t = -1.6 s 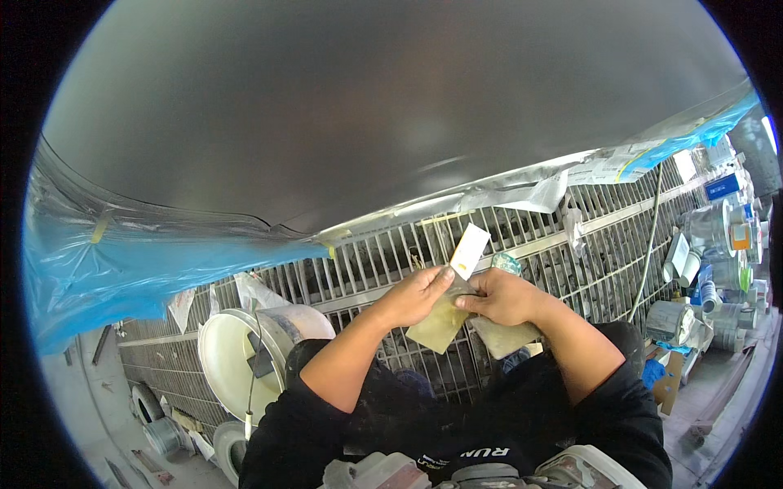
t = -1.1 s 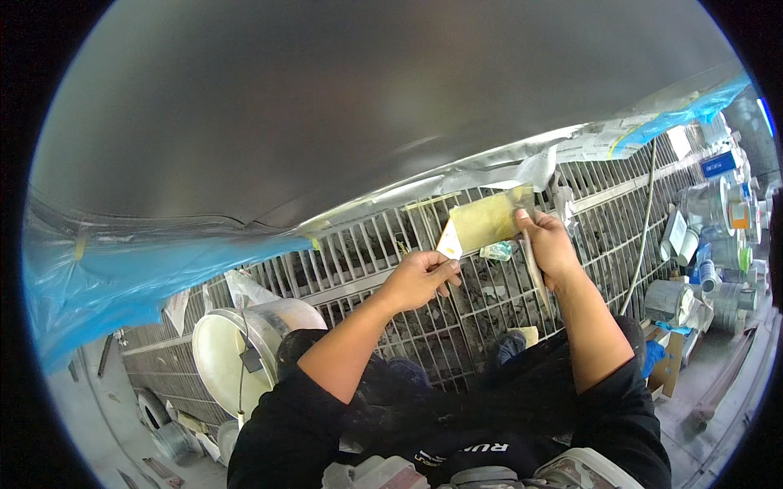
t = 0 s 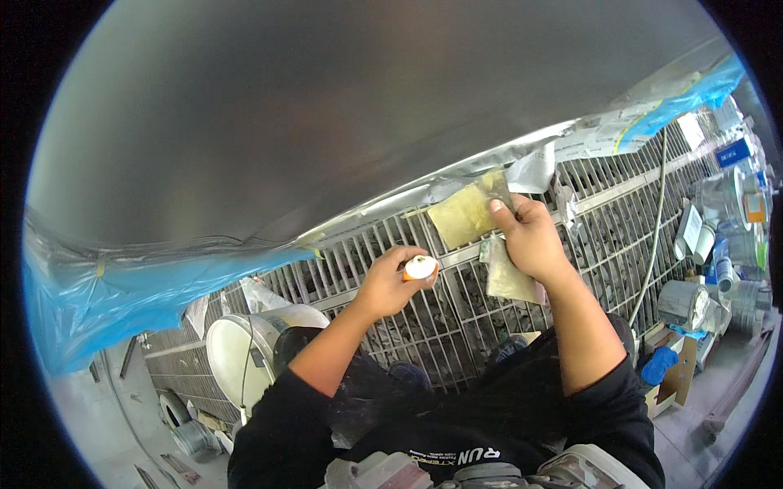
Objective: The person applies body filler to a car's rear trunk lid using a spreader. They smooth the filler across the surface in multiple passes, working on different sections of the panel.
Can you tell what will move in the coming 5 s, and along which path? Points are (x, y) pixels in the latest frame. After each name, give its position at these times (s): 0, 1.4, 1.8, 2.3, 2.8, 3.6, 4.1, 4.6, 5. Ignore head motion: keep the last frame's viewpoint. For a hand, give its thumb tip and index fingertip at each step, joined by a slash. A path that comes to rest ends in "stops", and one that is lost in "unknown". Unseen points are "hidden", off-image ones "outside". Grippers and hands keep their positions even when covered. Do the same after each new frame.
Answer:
filler-coated metal mixing blade: (469, 210) (416, 239) (415, 240) (462, 208) (450, 204) (445, 269) (457, 278) (440, 257) (394, 265)
grey metal scraper blade: (511, 276) (481, 301) (481, 301) (516, 272) (491, 266) hidden hidden hidden hidden
white hardener tube: (420, 268) (368, 294) (367, 296) (406, 261) (420, 291) stops
green plastic spreader: (486, 251) (486, 251) (486, 251) (486, 251) hidden hidden hidden hidden (449, 327)
left hand: (426, 277)/(422, 253) (352, 238)/(375, 265) (351, 237)/(373, 264) (411, 273)/(399, 259) (452, 257)/(456, 247) (438, 272)/(438, 266) (448, 285)/(445, 274) (428, 271)/(429, 262) (393, 279)/(398, 267)
right hand: (494, 205)/(489, 210) (445, 231)/(431, 240) (446, 230)/(434, 239) (494, 205)/(484, 219) (467, 225)/(461, 230) (469, 249)/(484, 244) (499, 265)/(504, 249) (477, 276)/(489, 266) (446, 341)/(435, 325)

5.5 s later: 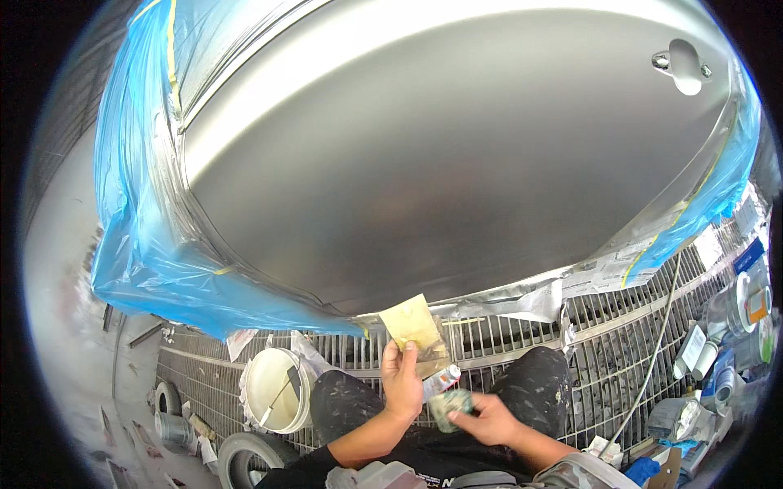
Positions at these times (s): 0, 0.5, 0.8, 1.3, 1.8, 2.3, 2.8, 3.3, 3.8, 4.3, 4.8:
filler-coated metal mixing blade: (415, 334) (457, 317) (463, 316) (430, 297) (400, 371) stops
green plastic spreader: (450, 408) (534, 317) (494, 311) (500, 317) (511, 318) (467, 210) (455, 182) (449, 180) (459, 162) (471, 168) (477, 201)
left hand: (409, 343)/(412, 332) (447, 333)/(452, 320) (454, 336)/(454, 322) (419, 328)/(419, 310) (393, 370)/(397, 364) stops
right hand: (452, 412)/(447, 401) (529, 329)/(531, 310) (499, 323)/(496, 300) (499, 322)/(493, 305) (514, 320)/(515, 304) (484, 238)/(462, 208) (472, 203)/(448, 181) (468, 202)/(440, 180) (480, 186)/(454, 162) (494, 186)/(465, 164) (491, 224)/(465, 203)

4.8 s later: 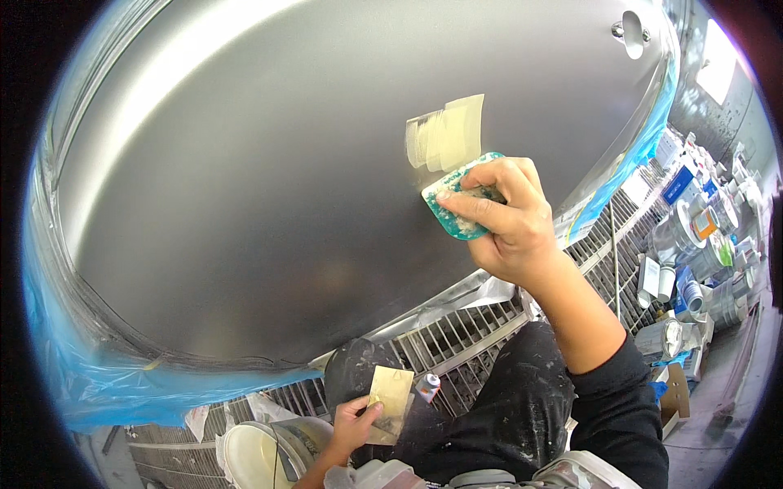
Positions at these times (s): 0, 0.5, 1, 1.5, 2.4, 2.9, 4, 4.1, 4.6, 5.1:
filler-coated metal mixing blade: (388, 403) (393, 402) (395, 403) (395, 403) (395, 402) (395, 402) (451, 354) (461, 354) (373, 390) (374, 392)
green plastic spreader: (462, 197) (438, 226) (340, 162) (353, 202) (397, 146) (396, 176) (497, 354) (495, 351) (513, 345) (547, 192)
left hand: (380, 406)/(383, 398) (385, 405)/(388, 397) (385, 407)/(389, 399) (385, 407)/(389, 399) (386, 406)/(389, 397) (386, 405)/(391, 398) (442, 381)/(441, 358) (451, 384)/(449, 362) (367, 389)/(368, 380) (367, 392)/(369, 382)
right hand: (475, 221)/(446, 202) (464, 238)/(434, 211) (377, 162)/(339, 138) (384, 210)/(349, 179) (431, 151)/(380, 120) (425, 180)/(383, 155) (491, 360)/(496, 342) (491, 359)/(494, 340) (516, 344)/(512, 333) (552, 206)/(549, 186)

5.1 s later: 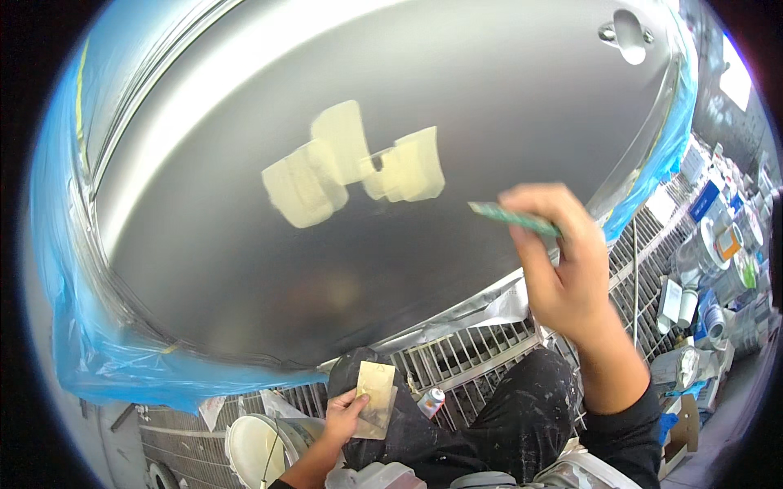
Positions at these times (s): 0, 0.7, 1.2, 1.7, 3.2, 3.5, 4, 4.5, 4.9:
green plastic spreader: (514, 218) (387, 100) (380, 105) (387, 184) (460, 184) (444, 140) (328, 131) (434, 81) (371, 80)
right hand: (521, 232)/(514, 211) (426, 106)/(383, 83) (424, 116)/(375, 94) (419, 179)/(378, 159) (490, 188)/(455, 162) (482, 150)/(435, 123) (363, 134)/(324, 110) (457, 87)/(419, 63) (413, 80)/(367, 62)

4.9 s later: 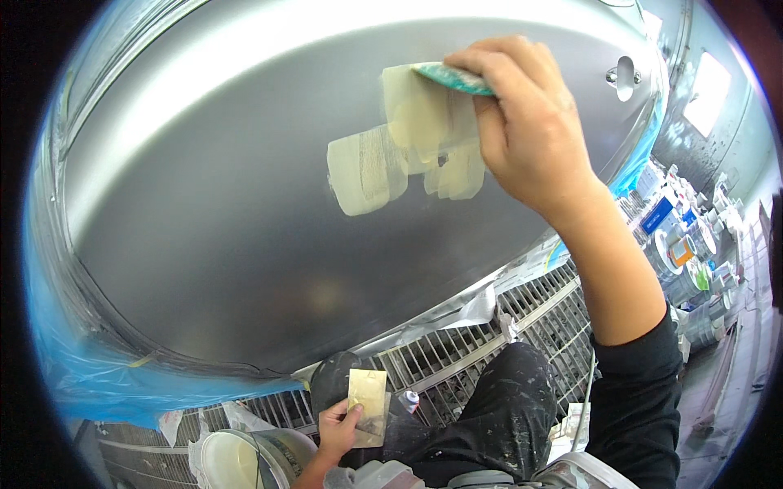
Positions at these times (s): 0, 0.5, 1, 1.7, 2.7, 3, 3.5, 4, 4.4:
filler-coated metal mixing blade: (367, 407) (366, 408) (403, 396) (471, 361) (355, 413) (356, 414) (361, 412) (370, 403) (371, 404)
green plastic spreader: (455, 78) (445, 213) (499, 307) (535, 340) (498, 374) (497, 375) (564, 253) (574, 75) (542, 151)
left hand: (359, 408)/(362, 398) (359, 409)/(362, 400) (388, 405)/(393, 395) (456, 381)/(458, 361) (347, 410)/(349, 402) (347, 413)/(349, 404) (354, 409)/(356, 401) stops
right hand: (491, 90)/(462, 62) (454, 225)/(443, 196) (502, 311)/(495, 288) (527, 347)/(530, 329) (504, 370)/(500, 362) (503, 371)/(499, 364) (561, 264)/(562, 251) (582, 87)/(576, 70) (552, 163)/(550, 139)

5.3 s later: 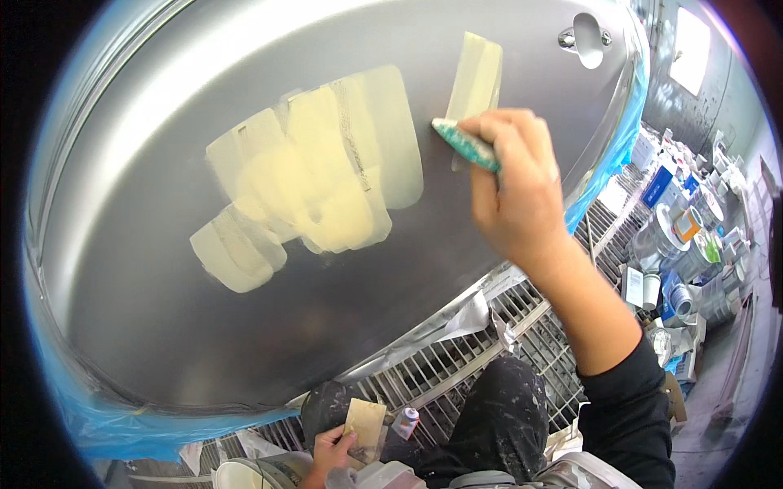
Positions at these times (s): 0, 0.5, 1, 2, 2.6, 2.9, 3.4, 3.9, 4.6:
filler-coated metal mixing blade: (365, 429) (363, 430) (363, 432) (361, 434) (357, 436) (352, 437) (347, 431) (354, 426) (363, 423)
green plastic spreader: (466, 144) (507, 182) (468, 119) (483, 371) (479, 375) (478, 382) (473, 385) (536, 251) (509, 50)
left hand: (353, 434)/(355, 425) (353, 433)/(355, 424) (354, 433)/(356, 423) (352, 433)/(354, 424) (348, 435)/(351, 427) (344, 435)/(346, 425) (338, 428)/(341, 419) (346, 424)/(348, 416) (353, 427)/(354, 418)
right hand: (484, 158)/(469, 130) (507, 195)/(499, 172) (486, 135)/(471, 110) (485, 368)/(480, 360) (478, 373)/(473, 365) (477, 378)/(472, 370) (471, 382)/(466, 377) (536, 261)/(536, 243) (525, 67)/(511, 45)

